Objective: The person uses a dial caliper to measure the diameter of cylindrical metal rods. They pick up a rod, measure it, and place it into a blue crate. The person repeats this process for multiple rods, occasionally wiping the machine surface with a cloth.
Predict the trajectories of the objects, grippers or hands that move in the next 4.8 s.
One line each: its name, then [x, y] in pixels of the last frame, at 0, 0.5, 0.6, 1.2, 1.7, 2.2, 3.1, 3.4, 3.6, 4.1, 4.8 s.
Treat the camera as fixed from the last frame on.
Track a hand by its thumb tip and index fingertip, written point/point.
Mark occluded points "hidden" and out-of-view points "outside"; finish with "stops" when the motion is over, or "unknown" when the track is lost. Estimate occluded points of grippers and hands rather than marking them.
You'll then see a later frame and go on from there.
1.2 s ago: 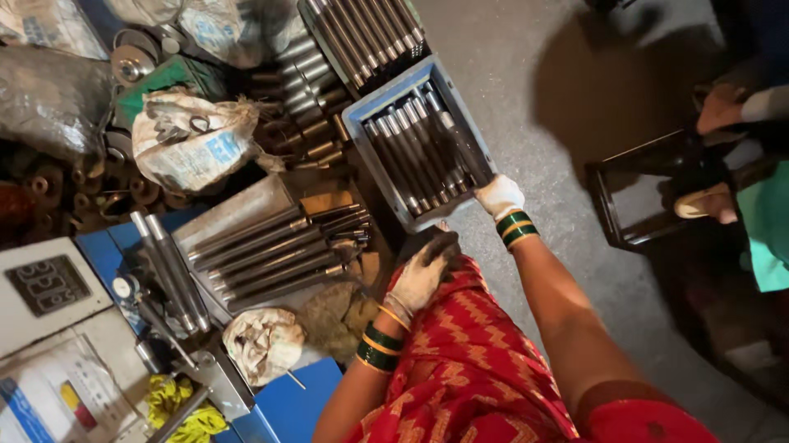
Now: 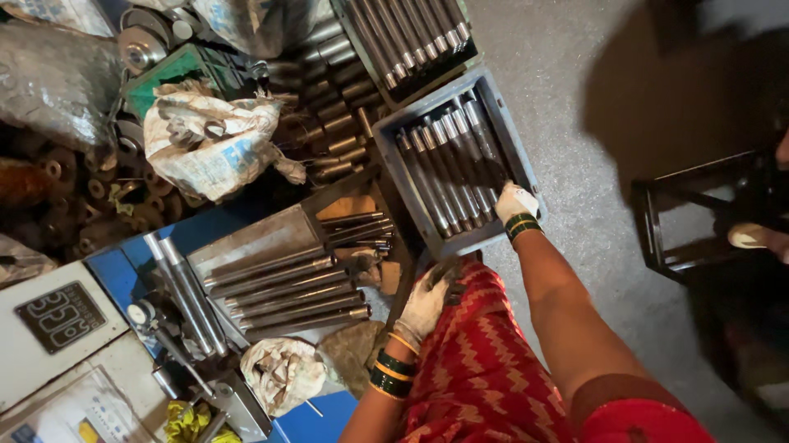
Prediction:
dark steel rod with shiny ends: [486, 148] [405, 228] [402, 248] [385, 305] [305, 332] [313, 324] stops
dirty green rag: [351, 351] [351, 351] [351, 351] [351, 351] [351, 351] [351, 351] [361, 360] [383, 360] [424, 377] [508, 389] outside
left hand: [451, 276]/[455, 261] [426, 321]/[433, 302] [416, 347]/[421, 325] [353, 408]/[353, 391] [334, 418]/[335, 401] [312, 410]/[306, 391] [264, 430]/[272, 402] [270, 438]/[281, 415] outside/[284, 416] [331, 440]/[337, 417] outside
right hand: [505, 189]/[506, 185] [441, 253]/[453, 244] [431, 275]/[441, 264] [382, 348]/[379, 341] [331, 368]/[330, 358] [348, 365]/[351, 347] [375, 402]/[355, 367] [420, 390]/[396, 362] [456, 415]/[433, 369] [512, 412]/[501, 380] outside

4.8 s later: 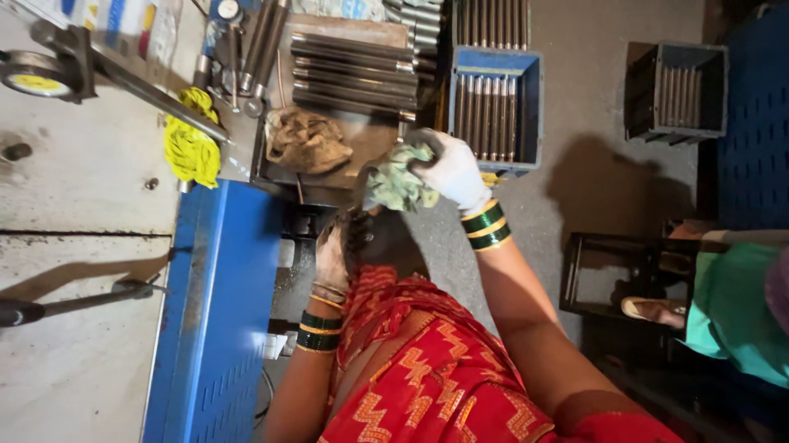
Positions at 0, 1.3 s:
dirty green rag: [399, 181] [373, 138]
left hand: [341, 219]/[357, 209] [267, 189]/[282, 181]
right hand: [414, 167]/[410, 138] [349, 180]/[359, 145]

